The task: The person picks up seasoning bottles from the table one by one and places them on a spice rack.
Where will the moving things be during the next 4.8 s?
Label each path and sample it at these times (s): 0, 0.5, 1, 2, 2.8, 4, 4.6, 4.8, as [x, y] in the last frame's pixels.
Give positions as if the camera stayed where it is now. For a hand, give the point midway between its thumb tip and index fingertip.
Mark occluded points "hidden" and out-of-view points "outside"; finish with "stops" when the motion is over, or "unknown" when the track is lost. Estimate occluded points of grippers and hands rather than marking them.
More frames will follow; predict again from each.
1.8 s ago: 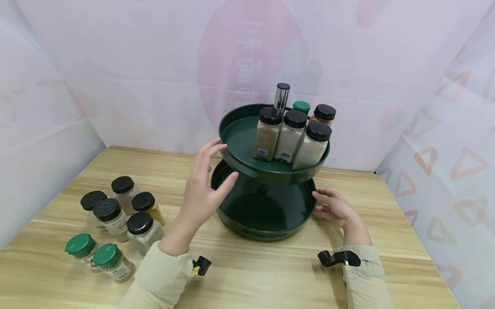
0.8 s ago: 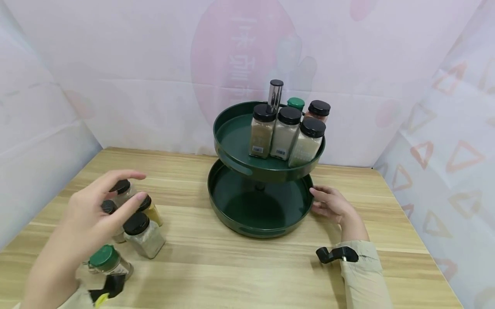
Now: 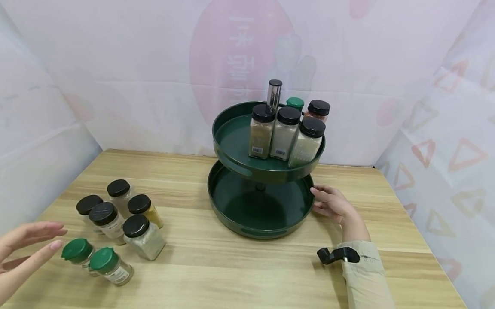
small green-capped bottle with picture label: [81, 256] [81, 256] [83, 253] [75, 240] [62, 223] [199, 198] [224, 192] [228, 192]
left hand: [58, 231] [74, 242] [80, 248] [70, 235] [52, 217] [194, 196] [218, 188] [222, 186]

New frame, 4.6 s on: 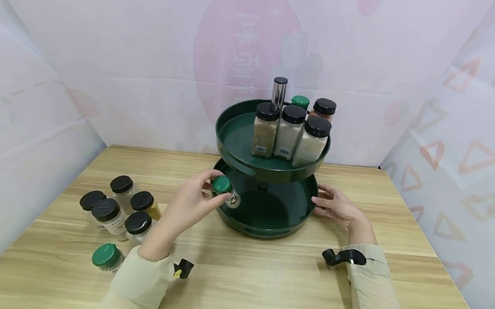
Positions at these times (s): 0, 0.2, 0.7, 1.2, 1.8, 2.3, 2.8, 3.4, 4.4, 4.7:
small green-capped bottle with picture label: [227, 191] [230, 191] [237, 188] [241, 188] stops
left hand: [221, 187] [224, 185] [232, 181] [238, 180] [240, 179] [241, 180] [238, 179] [225, 180] [173, 185] [136, 195]

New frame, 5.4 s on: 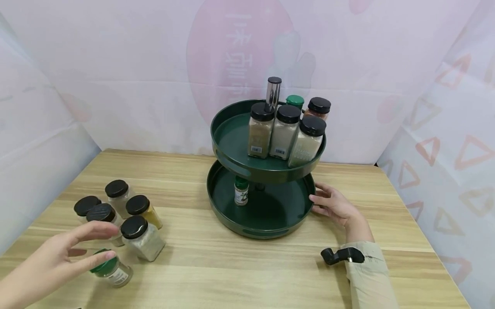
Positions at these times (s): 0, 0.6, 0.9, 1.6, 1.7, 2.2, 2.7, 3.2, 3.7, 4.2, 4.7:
small green-capped bottle of brown spice: [111, 269] [111, 269] [111, 267] [110, 266] [111, 267] [115, 267] [124, 269] [150, 260] [169, 246] [183, 229] [190, 218]
left hand: [111, 241] [114, 251] [111, 259] [106, 262] [106, 261] [110, 259] [121, 262] [148, 257] [164, 244] [178, 226] [185, 216]

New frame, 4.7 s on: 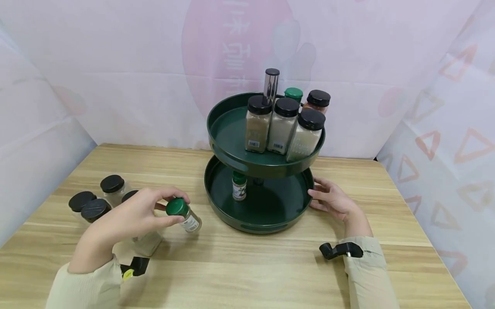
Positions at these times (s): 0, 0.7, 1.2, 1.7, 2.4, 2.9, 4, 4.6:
small green-capped bottle of brown spice: [184, 215] [197, 198] [212, 193] [220, 188] [226, 195] stops
left hand: [181, 212] [193, 196] [207, 191] [216, 187] [224, 192] [226, 191] [228, 189] [219, 185]

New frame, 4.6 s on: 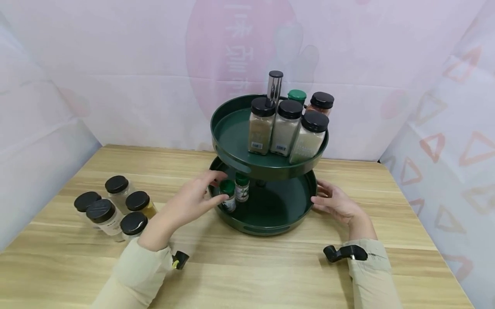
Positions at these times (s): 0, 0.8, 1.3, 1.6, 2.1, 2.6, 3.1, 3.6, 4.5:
square black-capped jar of pale powder: [136, 227] [136, 227] [136, 227] [136, 227] [136, 227] [143, 236] [148, 235] [151, 236] [176, 234]
left hand: [221, 186] [167, 190] [139, 210] [132, 218] [136, 223] [138, 231] [149, 233] [153, 233] [173, 230]

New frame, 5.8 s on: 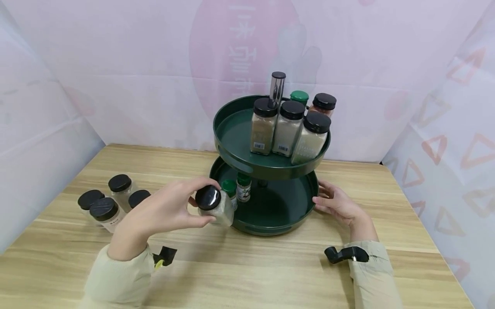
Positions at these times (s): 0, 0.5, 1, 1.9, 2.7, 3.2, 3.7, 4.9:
square black-capped jar of pale powder: [215, 205] [236, 199] [248, 199] [260, 196] [267, 196] stops
left hand: [210, 205] [230, 199] [244, 198] [258, 191] [265, 192] [265, 191] [267, 191] [245, 193]

